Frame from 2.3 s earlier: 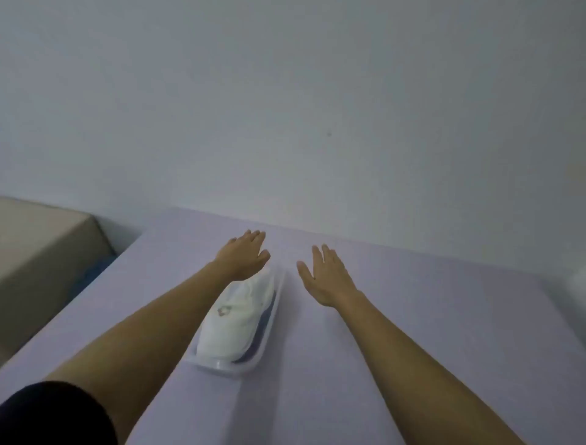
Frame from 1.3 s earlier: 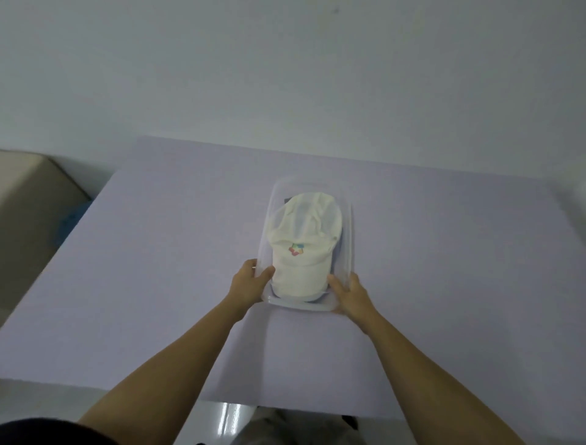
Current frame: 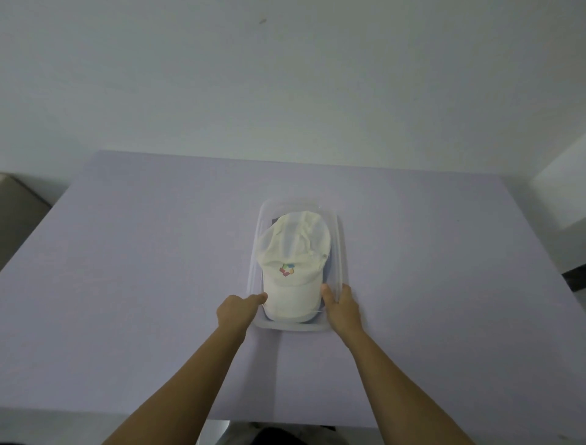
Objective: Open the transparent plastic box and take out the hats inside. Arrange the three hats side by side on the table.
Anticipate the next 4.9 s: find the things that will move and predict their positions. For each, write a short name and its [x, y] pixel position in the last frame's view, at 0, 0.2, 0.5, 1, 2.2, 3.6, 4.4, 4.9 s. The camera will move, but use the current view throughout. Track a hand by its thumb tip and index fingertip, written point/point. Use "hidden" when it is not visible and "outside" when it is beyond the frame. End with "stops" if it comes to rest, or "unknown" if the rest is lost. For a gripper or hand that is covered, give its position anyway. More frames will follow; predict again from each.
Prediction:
transparent plastic lid: [295, 263] [294, 264] [295, 260] [300, 256] [213, 266] stops
white cap with colorful logo: [293, 266] [292, 265] [292, 265] [292, 265] [292, 265] [371, 199] [371, 214] [371, 214]
left hand: [263, 294]/[247, 303] [263, 296]/[248, 304] [264, 292]/[253, 309] [264, 285]/[250, 280] [201, 280]/[176, 263] [257, 256]/[251, 243] [255, 272]/[252, 243] [252, 273]/[250, 244]
right hand: [325, 284]/[338, 283] [325, 284]/[338, 282] [327, 282]/[337, 282] [360, 276]/[348, 280] [317, 298]/[309, 260] [392, 249]/[377, 218] [314, 298]/[296, 263] [311, 303]/[283, 260]

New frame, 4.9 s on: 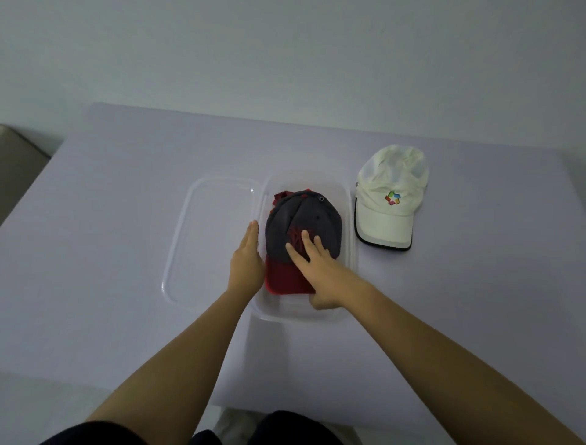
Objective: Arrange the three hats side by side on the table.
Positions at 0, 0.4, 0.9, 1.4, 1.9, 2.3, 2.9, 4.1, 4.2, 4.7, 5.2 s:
dark gray cap with maroon brim: [300, 241] [302, 242] [308, 216] [478, 245] [461, 321] [422, 309] [433, 310] stops
red cap with black patch: hidden hidden [312, 264] [312, 264] [312, 264] [312, 264] [314, 254] [538, 250] [576, 292] [526, 317] [545, 322]
left hand: [253, 254]/[252, 221] [253, 254]/[253, 220] [265, 199]/[264, 207] [442, 197]/[455, 200] [441, 300]/[422, 291] [396, 295]/[387, 291] [293, 246]/[270, 235] [568, 219]/[527, 196] outside/[550, 230] [529, 300]/[491, 269] [442, 337]/[422, 306]
right hand: [317, 292]/[288, 243] [305, 299]/[291, 255] [350, 258]/[320, 222] [491, 281]/[518, 253] [468, 346]/[484, 323] [428, 335]/[452, 309] [343, 249]/[345, 226] outside outside [539, 292]/[544, 281] [468, 385]/[465, 326]

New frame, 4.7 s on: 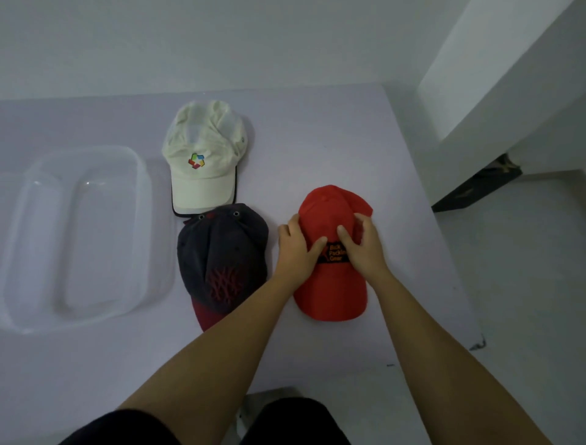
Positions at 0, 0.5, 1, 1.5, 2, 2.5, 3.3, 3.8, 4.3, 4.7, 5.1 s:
dark gray cap with maroon brim: [223, 265] [223, 265] [218, 277] [196, 276] [201, 272] [196, 281] [191, 297] [185, 303] [193, 283] [211, 312] [218, 296]
left hand: [323, 237]/[296, 214] [220, 298]/[207, 271] [218, 332]/[222, 291] [188, 319]/[171, 286] [176, 321]/[193, 290] [199, 327]/[171, 271] [128, 306]/[107, 234] [133, 220]/[168, 221] [153, 216]/[154, 214] [191, 238]/[206, 239] [182, 235]/[192, 257]
right hand: [336, 226]/[350, 214] [269, 335]/[260, 279] [260, 324]/[264, 278] [214, 309]/[225, 280] [231, 311]/[242, 255] [228, 325]/[231, 263] [220, 340]/[190, 300] [241, 350]/[178, 330] [192, 247]/[191, 208] [210, 261]/[216, 251] [230, 236]/[235, 243]

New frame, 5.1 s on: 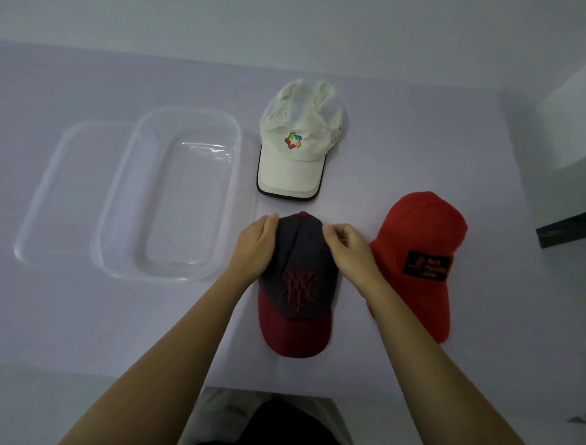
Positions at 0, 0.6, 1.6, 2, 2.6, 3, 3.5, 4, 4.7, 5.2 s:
dark gray cap with maroon brim: [298, 284] [300, 275] [302, 280] [301, 285] [300, 279] [299, 276] [301, 264] [298, 266] [341, 271] [341, 271]
red cap with black patch: [419, 263] [419, 263] [419, 263] [419, 263] [419, 263] [419, 263] [419, 263] [419, 263] [414, 259] [443, 258]
left hand: [276, 214]/[278, 238] [274, 219]/[277, 233] [272, 220]/[277, 232] [272, 223]/[277, 233] [271, 215]/[275, 218] [280, 280]/[254, 256] [288, 292]/[264, 259] [289, 300]/[261, 260] [393, 315]/[385, 272] [441, 328]/[404, 246]
right hand: [322, 225]/[321, 234] [338, 221]/[326, 232] [328, 227]/[322, 244] [333, 229]/[324, 239] [336, 222]/[326, 232] [317, 292]/[338, 262] [311, 308]/[335, 270] [304, 314]/[327, 272] [425, 327]/[443, 299] [439, 308]/[465, 272]

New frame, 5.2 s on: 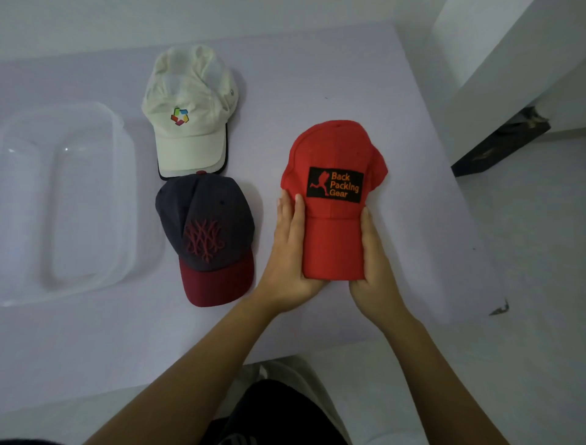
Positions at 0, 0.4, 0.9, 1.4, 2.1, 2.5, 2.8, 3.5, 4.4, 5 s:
red cap with black patch: [333, 196] [326, 187] [336, 186] [338, 183] [352, 165] [332, 176] [328, 191] [341, 192] [339, 221] [328, 226]
left hand: [343, 265]/[296, 194] [349, 255]/[295, 184] [278, 204]/[298, 208] [292, 180]/[312, 190] [288, 164]/[304, 173] [285, 167]/[296, 178] [281, 184]/[283, 196] [287, 138]/[317, 156] [305, 174]/[317, 184] [291, 154]/[292, 187]
right hand: [340, 246]/[362, 205] [330, 236]/[352, 196] [349, 248]/[363, 195] [382, 188]/[347, 196] [393, 177]/[369, 185] [367, 160]/[343, 175] [358, 184]/[340, 196] [391, 177]/[369, 170] [386, 191]/[377, 162] [374, 183]/[360, 183]

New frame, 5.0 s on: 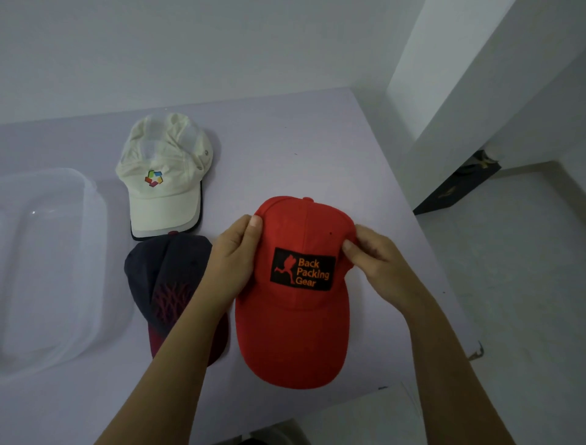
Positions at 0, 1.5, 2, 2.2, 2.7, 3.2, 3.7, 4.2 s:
left hand: [259, 218]/[261, 248] [256, 227]/[258, 238] [243, 223]/[248, 235] [246, 225]/[250, 236] [246, 225]/[249, 236] [250, 227]/[253, 239] [261, 211]/[263, 234] [258, 210]/[260, 233]
right hand: [338, 241]/[325, 241] [312, 211]/[303, 227] [325, 224]/[319, 240] [324, 226]/[309, 236] [318, 226]/[307, 243] [320, 220]/[310, 237] [308, 210]/[296, 226] [310, 213]/[307, 231]

